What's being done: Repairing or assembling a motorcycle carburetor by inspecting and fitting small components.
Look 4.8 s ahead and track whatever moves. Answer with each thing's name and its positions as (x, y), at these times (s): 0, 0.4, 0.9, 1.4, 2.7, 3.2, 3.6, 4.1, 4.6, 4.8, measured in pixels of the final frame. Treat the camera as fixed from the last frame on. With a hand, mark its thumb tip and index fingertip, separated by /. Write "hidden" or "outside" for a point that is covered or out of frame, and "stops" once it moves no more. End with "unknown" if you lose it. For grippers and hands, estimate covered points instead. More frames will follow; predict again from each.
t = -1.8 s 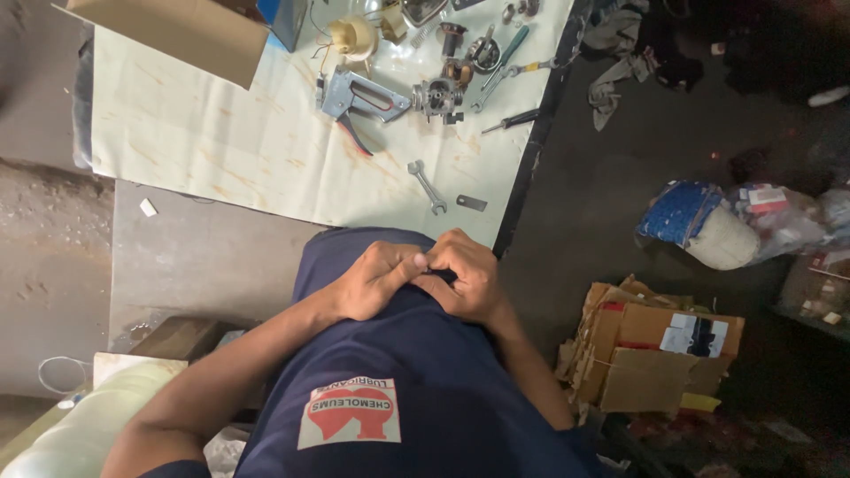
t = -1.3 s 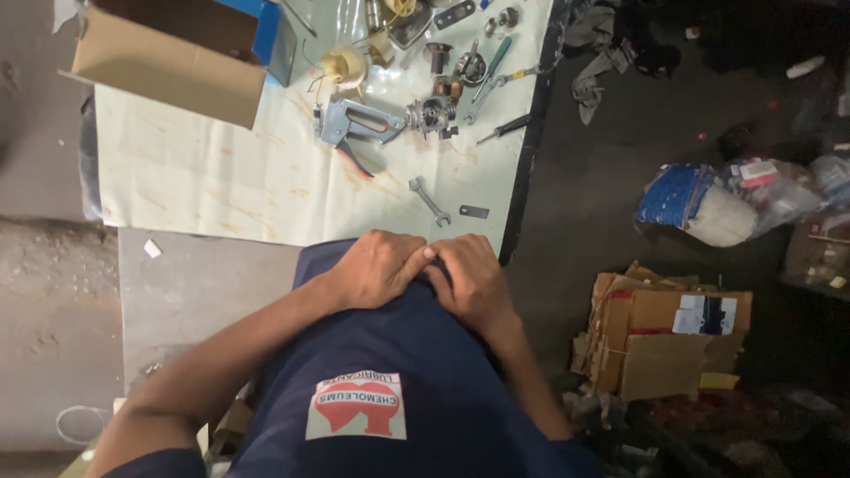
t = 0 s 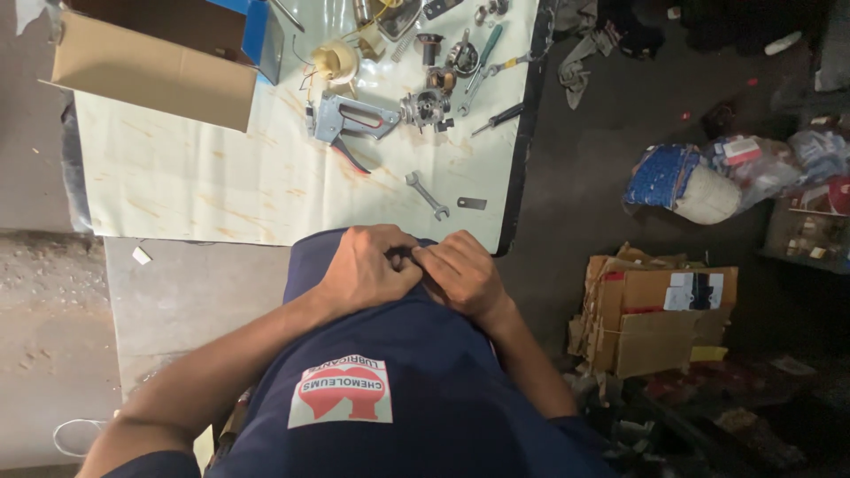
small black carburetor component: (401, 255) (422, 236) (429, 231) (376, 168) (406, 183) (411, 238) (421, 234) (431, 224) stops
black metal plate with holes: (441, 5) (441, 5) (441, 5) (441, 5) (429, 185) (428, 241) (434, 246) (442, 242) stops
left hand: (406, 259)/(412, 246) (412, 241)/(418, 226) (429, 253)/(437, 212) (388, 185)/(383, 148) (412, 205)/(412, 159) (410, 252)/(422, 219) (423, 245)/(433, 210) (424, 236)/(436, 206) stops
right hand: (418, 268)/(417, 249) (422, 247)/(430, 228) (435, 236)/(418, 234) (446, 97)/(443, 103) (435, 182)/(436, 170) (436, 245)/(434, 237) (451, 247)/(446, 234) (447, 240)/(450, 230) (453, 233)/(456, 230) (459, 245)/(457, 226)

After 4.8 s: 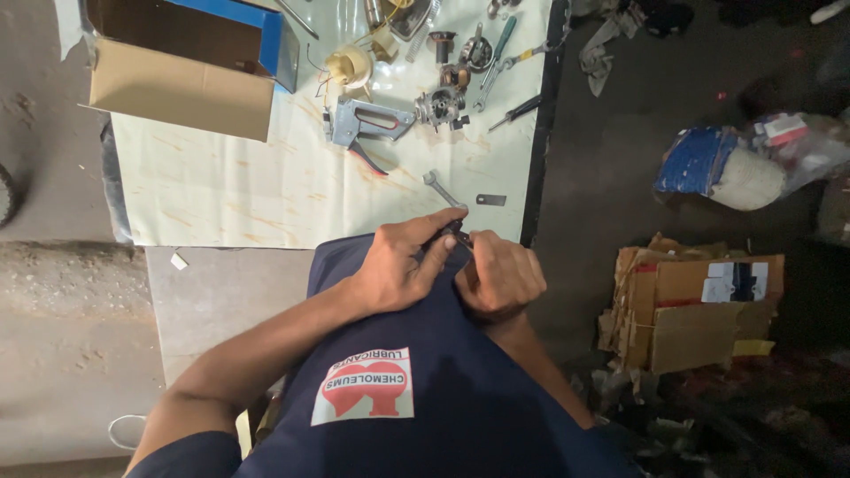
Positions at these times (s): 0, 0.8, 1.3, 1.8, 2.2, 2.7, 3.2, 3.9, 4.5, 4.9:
small black carburetor component: (453, 228) (439, 235) (440, 245) (435, 260) (432, 269) (432, 269) (432, 262) (445, 263) (450, 260) hidden
black metal plate with holes: (466, 242) (454, 238) (452, 253) (449, 271) (449, 278) (449, 279) (465, 199) (471, 186) stops
left hand: (449, 238)/(460, 208) (433, 242)/(454, 220) (433, 252)/(458, 235) (431, 270)/(441, 267) (433, 280)/(442, 278) (434, 282)/(442, 279) (429, 271)/(439, 277) (443, 265)/(449, 267) (450, 264)/(442, 269) (443, 260)/(431, 274)
right hand: (480, 247)/(477, 229) (469, 242)/(462, 230) (461, 254)/(458, 240) (460, 247)/(456, 247) (464, 273)/(457, 258) (463, 278)/(456, 263) (462, 197)/(465, 190) (458, 269)/(445, 252) (443, 277)/(454, 263) (445, 271)/(454, 261)

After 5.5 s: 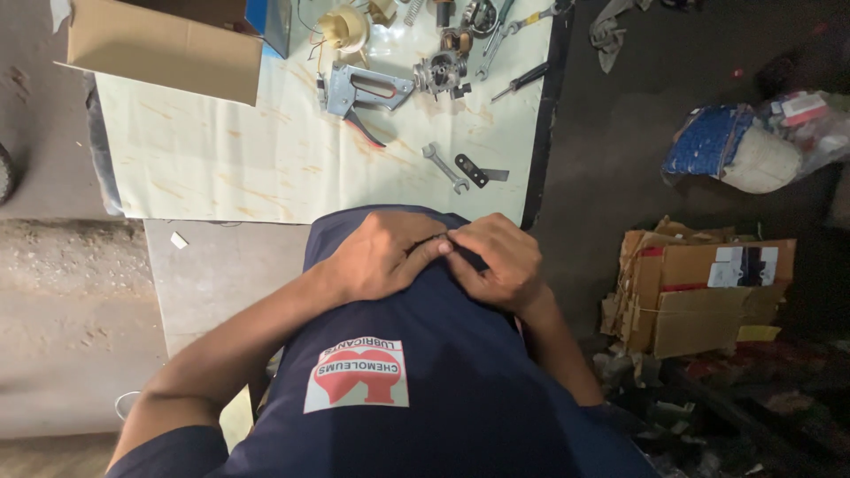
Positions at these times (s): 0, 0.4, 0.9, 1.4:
left hand: (445, 248)/(443, 238) (446, 247)/(433, 244) (417, 192)/(429, 217) (404, 200)/(414, 199)
right hand: (446, 243)/(455, 232) (449, 248)/(451, 231) (470, 172)/(472, 164) (463, 173)/(469, 158)

